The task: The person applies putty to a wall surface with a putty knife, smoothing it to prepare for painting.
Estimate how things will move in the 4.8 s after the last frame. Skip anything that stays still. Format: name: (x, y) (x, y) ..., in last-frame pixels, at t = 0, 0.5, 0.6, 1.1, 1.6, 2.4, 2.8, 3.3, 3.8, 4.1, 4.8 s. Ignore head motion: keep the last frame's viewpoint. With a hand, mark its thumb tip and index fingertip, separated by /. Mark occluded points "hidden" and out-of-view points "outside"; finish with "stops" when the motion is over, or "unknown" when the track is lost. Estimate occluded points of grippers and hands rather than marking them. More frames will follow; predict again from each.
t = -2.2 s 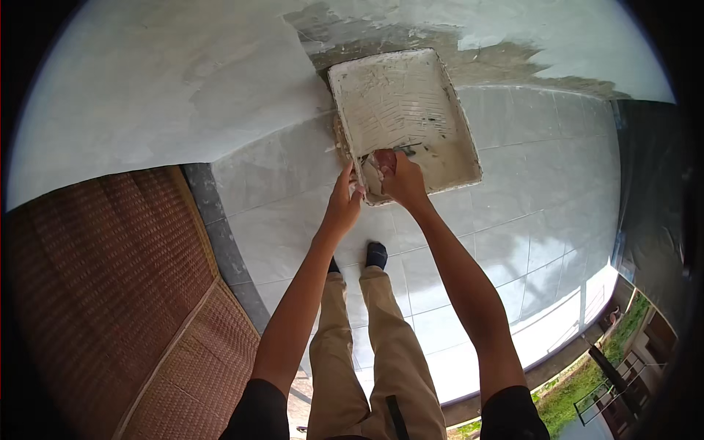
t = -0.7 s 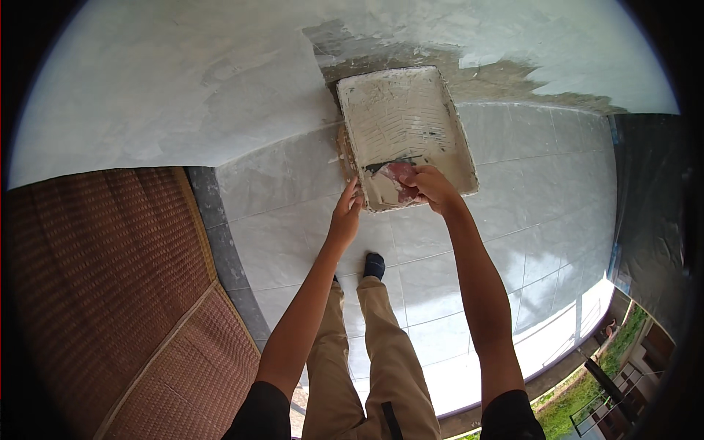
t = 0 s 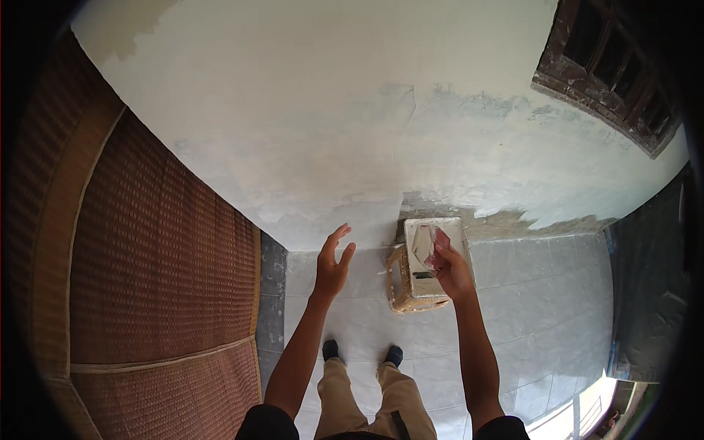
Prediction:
red hexagonal putty scraper: (431, 246) (294, 174) (259, 157) (148, 96) (116, 57) (120, 67) (132, 62) (141, 60) (151, 76) (142, 73) (130, 55)
left hand: (353, 244)/(347, 225) (184, 205)/(182, 185) (163, 196)/(161, 177) (115, 140)/(114, 123) (114, 93)/(115, 79) (127, 77)/(136, 60) (121, 81)/(131, 60) (125, 81)/(133, 61) (131, 79)/(135, 62) (126, 84)/(129, 67) (136, 88)/(128, 72)
right hand: (440, 247)/(433, 239) (308, 173)/(303, 163) (270, 157)/(268, 150) (151, 86)/(155, 85) (117, 59)/(120, 51) (129, 76)/(113, 72) (139, 73)/(126, 64) (150, 72)/(136, 61) (159, 87)/(147, 75) (148, 80)/(147, 72) (129, 57)/(138, 53)

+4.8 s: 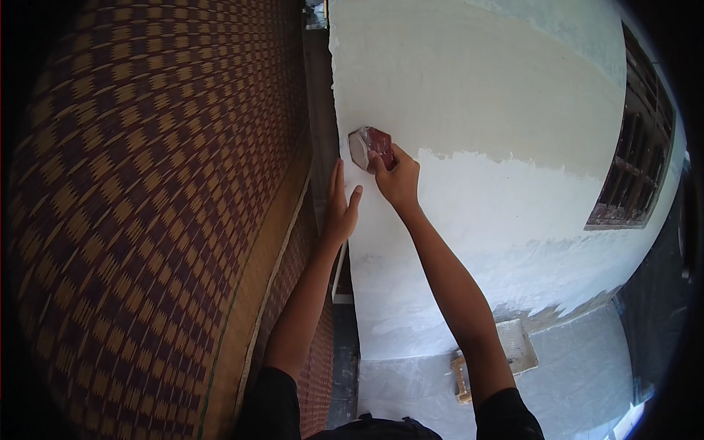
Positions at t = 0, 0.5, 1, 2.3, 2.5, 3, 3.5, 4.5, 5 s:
red hexagonal putty scraper: (370, 148) (419, 152) (415, 146) (399, 149) (416, 151) (399, 151) (417, 151) (393, 149) (389, 149)
right hand: (374, 153)/(379, 153) (420, 155)/(422, 156) (411, 150)/(414, 154) (403, 152)/(406, 154) (419, 153)/(420, 154) (404, 154)/(406, 156) (416, 153)/(420, 155) (397, 153)/(399, 156) (394, 154)/(399, 156)

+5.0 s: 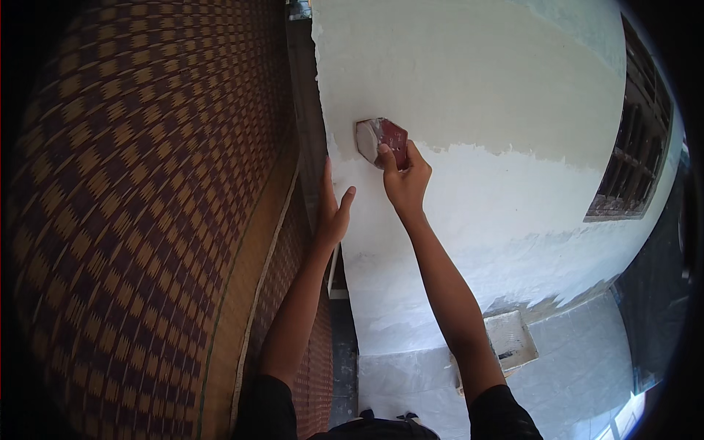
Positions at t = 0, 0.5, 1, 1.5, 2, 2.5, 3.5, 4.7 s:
red hexagonal putty scraper: (381, 143) (392, 142) (404, 148) (393, 146) (384, 147) (396, 140) (414, 127) (391, 144)
right hand: (386, 147)/(392, 149) (396, 147)/(401, 150) (405, 151)/(409, 152) (397, 151)/(401, 152) (389, 150)/(394, 151) (401, 145)/(404, 145) (418, 132)/(421, 134) (401, 147)/(404, 148)

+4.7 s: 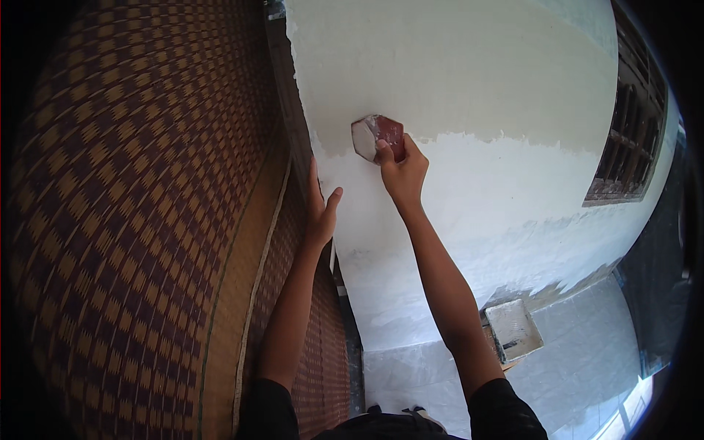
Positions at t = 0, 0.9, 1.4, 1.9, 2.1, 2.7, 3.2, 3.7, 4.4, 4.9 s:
red hexagonal putty scraper: (377, 139) (349, 129) (359, 135) (487, 138) (508, 189) (565, 317) (556, 341) (530, 345) (497, 351) (497, 353)
right hand: (387, 141)/(391, 142) (358, 132)/(367, 131) (370, 139)/(377, 135) (490, 139)/(490, 139) (513, 192)/(510, 188) (568, 318)/(566, 314) (559, 341)/(558, 340) (532, 343)/(533, 343) (499, 352)/(501, 351) (499, 354)/(500, 352)

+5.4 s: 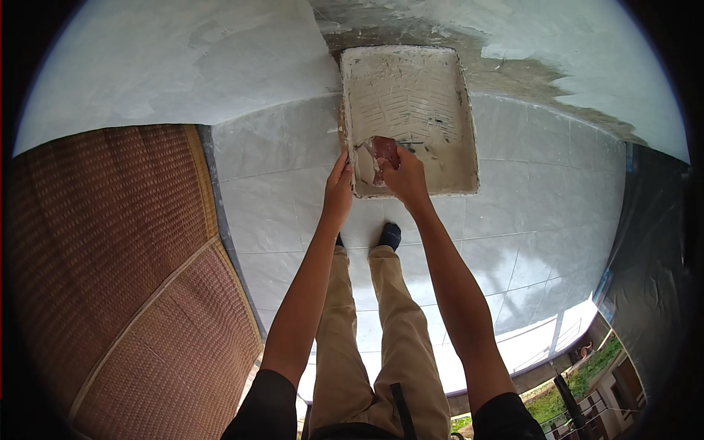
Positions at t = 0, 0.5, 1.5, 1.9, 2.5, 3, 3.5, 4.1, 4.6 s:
red hexagonal putty scraper: (377, 159) (380, 162) (385, 168) (231, 109) hidden hidden hidden hidden hidden
left hand: (349, 165)/(350, 151) (350, 166)/(350, 153) (305, 171)/(316, 149) (84, 196)/(110, 135) unknown
right hand: (381, 161)/(385, 155) (384, 161)/(384, 156) (398, 168)/(386, 159) (275, 112)/(255, 75) unknown

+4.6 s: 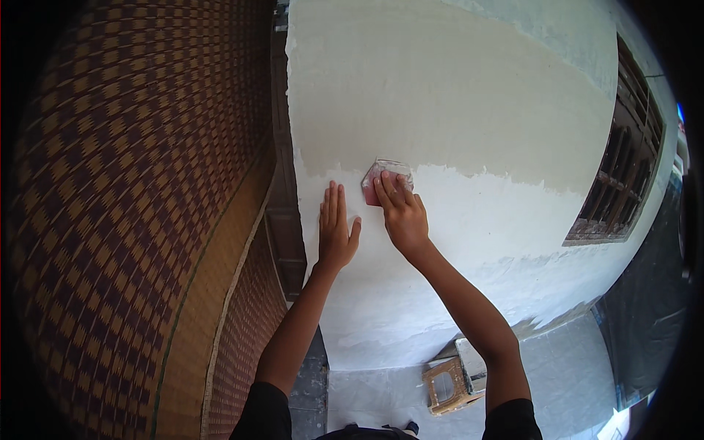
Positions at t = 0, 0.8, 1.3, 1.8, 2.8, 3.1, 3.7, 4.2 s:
red hexagonal putty scraper: (386, 183) (392, 213) (396, 176) (397, 173) (408, 167) (454, 178) (456, 174) (437, 170)
left hand: (356, 218)/(340, 185) (355, 217)/(338, 185) (375, 222)/(345, 183) (374, 225)/(344, 186) (372, 225)/(345, 190) (372, 220)/(346, 188) (365, 218)/(343, 189) (368, 216)/(347, 188)
right hand: (390, 202)/(379, 180) (396, 225)/(385, 207) (398, 178)/(403, 176) (399, 173)/(405, 172) (412, 167)/(417, 167) (453, 176)/(452, 175) (454, 172)/(454, 174) (441, 171)/(443, 170)

